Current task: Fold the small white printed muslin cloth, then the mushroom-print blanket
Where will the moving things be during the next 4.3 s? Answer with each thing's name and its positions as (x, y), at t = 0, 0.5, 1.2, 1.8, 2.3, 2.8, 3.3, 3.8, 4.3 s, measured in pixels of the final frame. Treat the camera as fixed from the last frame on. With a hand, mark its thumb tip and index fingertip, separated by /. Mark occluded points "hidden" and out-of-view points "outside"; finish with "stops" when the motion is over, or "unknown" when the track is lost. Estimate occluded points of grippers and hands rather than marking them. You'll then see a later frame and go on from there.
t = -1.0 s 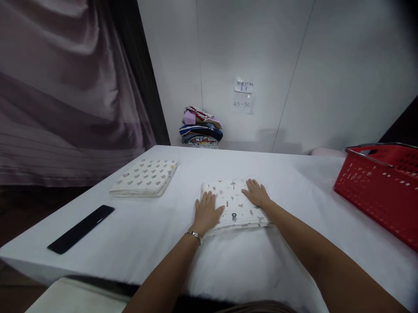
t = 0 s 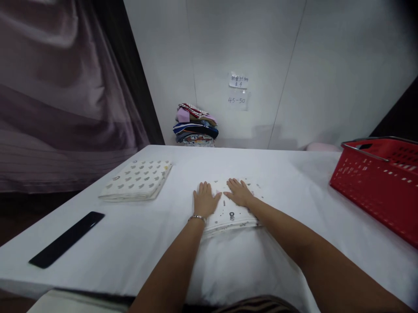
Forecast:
white muslin cloth with palm and flamingo print: (230, 204) (230, 204) (236, 208) stops
left hand: (219, 192)/(210, 184) (220, 192)/(212, 183) (199, 230)/(202, 228) (202, 228)/(206, 228) (202, 232)/(205, 231) (204, 231)/(207, 232) (205, 232)/(208, 234) (201, 233)/(204, 236) (202, 235)/(204, 236)
right hand: (224, 193)/(226, 182) (259, 204)/(259, 194) (249, 219)/(243, 217) (242, 222)/(238, 222) (244, 224)/(239, 224) (245, 225)/(240, 224) stops

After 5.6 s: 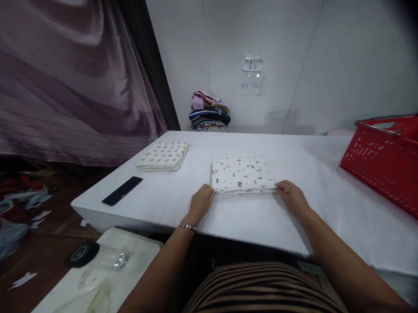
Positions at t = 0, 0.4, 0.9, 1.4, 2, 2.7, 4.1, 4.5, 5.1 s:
left hand: (213, 192)/(214, 194) (214, 192)/(214, 193) (217, 192)/(218, 189) (214, 194)/(217, 193) (220, 190)/(220, 194) (227, 186)/(227, 178) (216, 195)/(222, 190) (212, 197)/(222, 189) (217, 195)/(223, 182)
right hand: (279, 188)/(274, 187) (280, 187)/(276, 185) (267, 189)/(261, 183) (257, 190)/(252, 188) (244, 187)/(241, 190) (246, 180)/(241, 181) unknown

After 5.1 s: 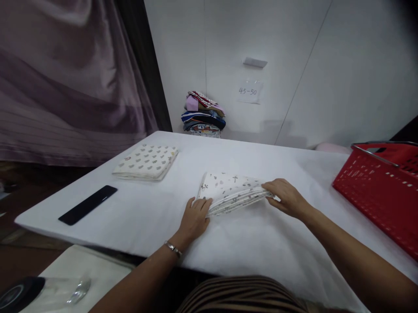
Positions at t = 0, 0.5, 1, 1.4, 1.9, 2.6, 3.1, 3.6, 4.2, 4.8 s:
white muslin cloth with palm and flamingo print: (234, 190) (241, 194) (235, 212) (236, 212) (235, 214) (235, 204) stops
left hand: (206, 217)/(213, 201) (200, 193)/(195, 177) (208, 183)/(206, 180) (208, 182)/(205, 181) (208, 182)/(204, 181) (208, 177)/(202, 174) (205, 184)/(198, 179) (202, 184)/(201, 184) (204, 178)/(203, 181) (211, 183)/(210, 176)
right hand: (268, 197)/(260, 188) (291, 182)/(289, 165) (259, 179)/(261, 172) (256, 181)/(259, 178) (258, 180)/(262, 185) (255, 177)/(256, 172) (245, 191)/(244, 180) (232, 195)/(230, 185) (229, 199)/(227, 189) (227, 197)/(226, 186)

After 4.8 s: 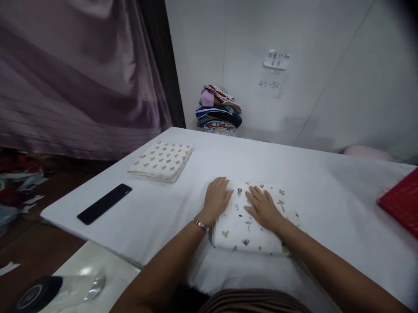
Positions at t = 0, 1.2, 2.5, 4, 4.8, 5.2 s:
white muslin cloth with palm and flamingo print: (253, 216) (255, 214) (270, 218) (266, 215) (273, 221) (272, 219)
left hand: (230, 190)/(228, 182) (222, 212)/(216, 200) (238, 208)/(236, 195) (229, 226)/(231, 226) (234, 228)/(235, 228) (234, 226)/(236, 224)
right hand: (247, 207)/(245, 193) (304, 228)/(305, 214) (239, 266)/(237, 233) (299, 211)/(304, 202) (237, 229)/(240, 230) (239, 226)/(240, 229)

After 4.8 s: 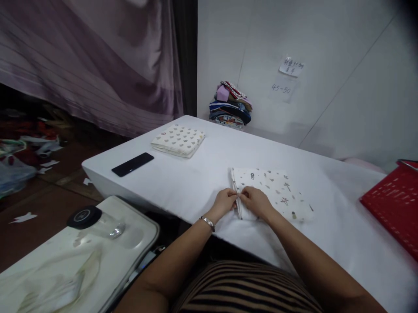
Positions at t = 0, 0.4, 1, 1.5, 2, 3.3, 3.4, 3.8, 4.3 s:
left hand: (237, 196)/(237, 196) (236, 195)/(238, 194) (237, 193)/(239, 196) (237, 192)/(237, 198) (234, 192)/(234, 196) (240, 201)/(245, 196) (241, 203)/(243, 192) (240, 200)/(242, 193) (240, 175)/(239, 176)
right hand: (240, 195)/(241, 198) (241, 194)/(241, 197) (243, 194)/(241, 198) (239, 194)/(241, 197) (244, 194)/(244, 197) (240, 193)/(242, 194) (239, 194)/(241, 193) (239, 202)/(238, 194) (238, 207)/(236, 197)

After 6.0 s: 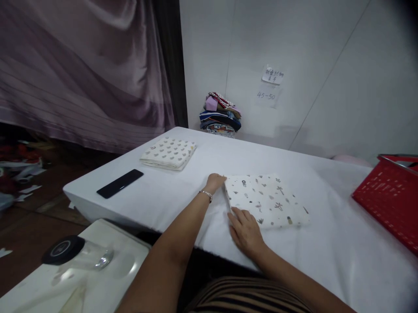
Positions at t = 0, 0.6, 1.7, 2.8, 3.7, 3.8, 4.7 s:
white muslin cloth with palm and flamingo print: (261, 199) (263, 199) (256, 202) (258, 201) (273, 195) (273, 196) (270, 198)
left hand: (227, 179)/(225, 182) (226, 179)/(224, 181) (244, 190)/(238, 178) (237, 177)/(234, 178) (242, 187)/(238, 191) (242, 186)/(238, 191) (246, 206)/(240, 202)
right hand: (234, 226)/(228, 215) (233, 226)/(228, 214) (258, 181)/(262, 174) (292, 203)/(296, 196) (257, 228)/(258, 209) (256, 232)/(256, 211) unknown

